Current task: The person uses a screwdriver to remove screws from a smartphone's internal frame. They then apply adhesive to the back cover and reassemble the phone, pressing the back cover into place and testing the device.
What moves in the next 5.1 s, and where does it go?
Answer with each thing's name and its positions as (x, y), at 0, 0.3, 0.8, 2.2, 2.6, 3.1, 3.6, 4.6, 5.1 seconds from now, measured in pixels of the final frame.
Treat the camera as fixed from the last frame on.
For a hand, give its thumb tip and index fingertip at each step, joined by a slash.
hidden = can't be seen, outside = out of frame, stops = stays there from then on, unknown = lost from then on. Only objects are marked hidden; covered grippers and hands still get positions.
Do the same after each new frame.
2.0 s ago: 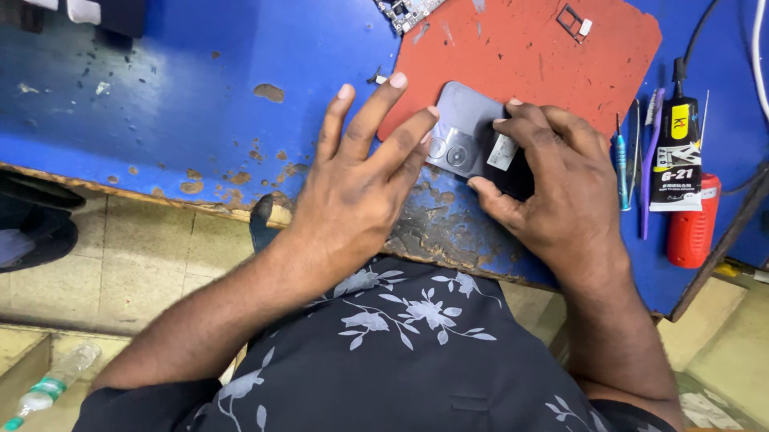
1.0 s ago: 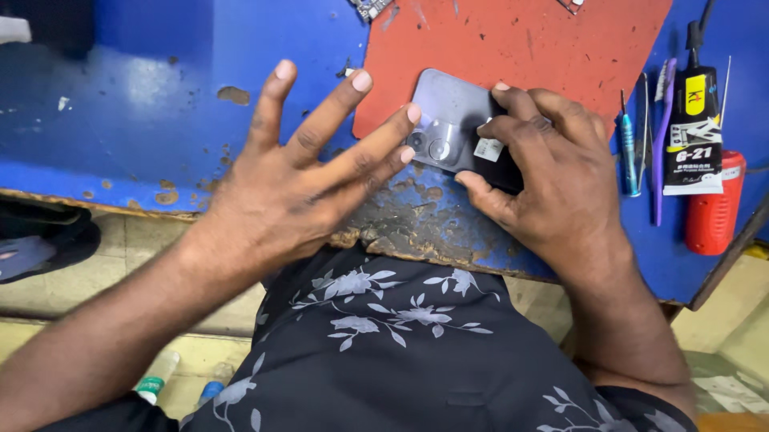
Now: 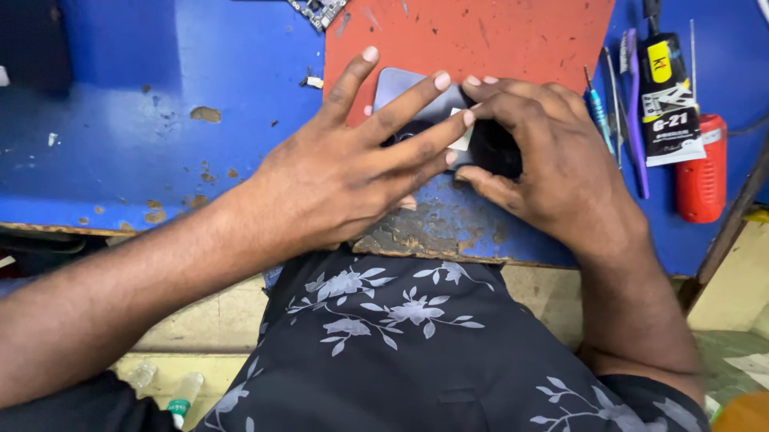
smartphone: (451, 124) (455, 129) (455, 136) (301, 21) (294, 13) (300, 16) (321, 61) (331, 130) (327, 129)
SIM card tray: outside outside outside outside outside outside (554, 46) (487, 147) hidden
left hand: (408, 203)/(446, 151) (404, 179)/(436, 109) (416, 172)/(421, 105) (337, 90)/(318, 50) (338, 90)/(317, 46) (339, 92)/(320, 48) (378, 145)/(365, 79) (413, 175)/(398, 140) (412, 175)/(411, 138)
right hand: (461, 175)/(484, 106) (489, 182)/(526, 110) (496, 164)/(501, 130) outside/(545, 3) outside outside (549, 69)/(581, 6) (479, 161)/(527, 142) (465, 167)/(508, 158)

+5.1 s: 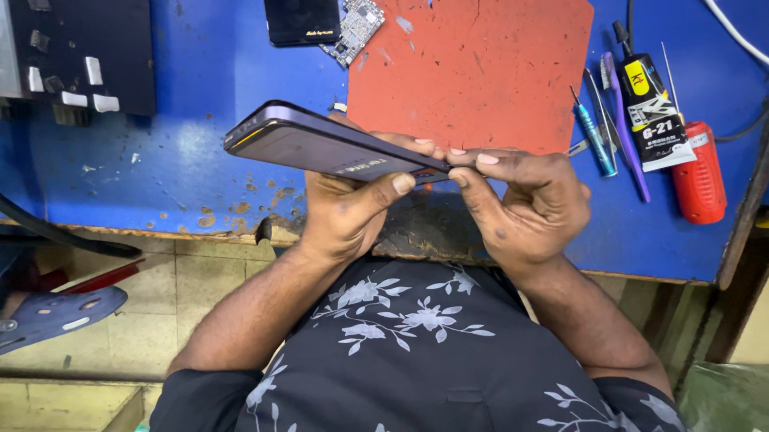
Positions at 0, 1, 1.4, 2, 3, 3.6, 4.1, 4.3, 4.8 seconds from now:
smartphone: (336, 145) (475, 143) (481, 158) (481, 164) (480, 39) (486, 64) stops
left hand: (411, 182)/(407, 149) (458, 185)/(469, 139) (459, 190)/(459, 169) (466, 189)/(450, 177) (475, 56)/outside (466, 2)/outside (463, 0)/outside outside outside
right hand: (459, 173)/(494, 162) (492, 134)/(500, 108) (516, 150)/(522, 135) (525, 138)/(527, 117) (479, 132)/(498, 71) (477, 128)/(486, 67) stops

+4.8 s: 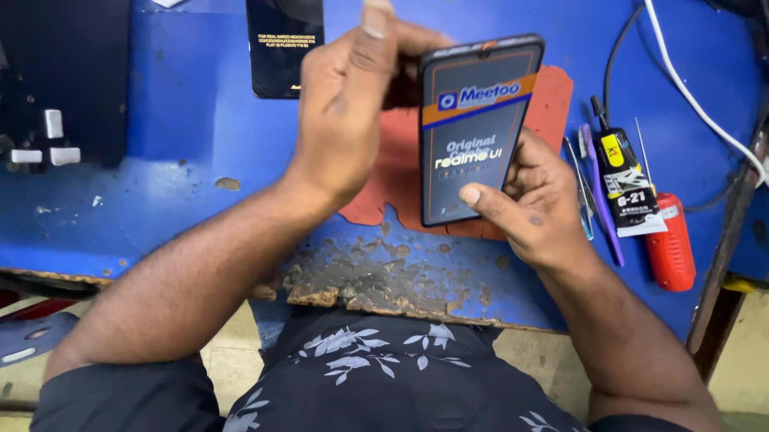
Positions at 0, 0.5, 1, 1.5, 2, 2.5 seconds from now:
smartphone: (473, 134) (475, 122) (468, 110) (473, 112) (497, 171) (499, 172)
left hand: (394, 30)/(463, 49) (424, 71)/(517, 93) (420, 42)/(520, 83) (428, 42)/(527, 83) (488, 120)/(527, 171) (486, 115)/(529, 175)
right hand: (469, 190)/(470, 140) (466, 183)/(465, 131) (574, 121)/(575, 119) (547, 133)/(550, 131) (543, 156)/(543, 143) (540, 152)/(544, 142)

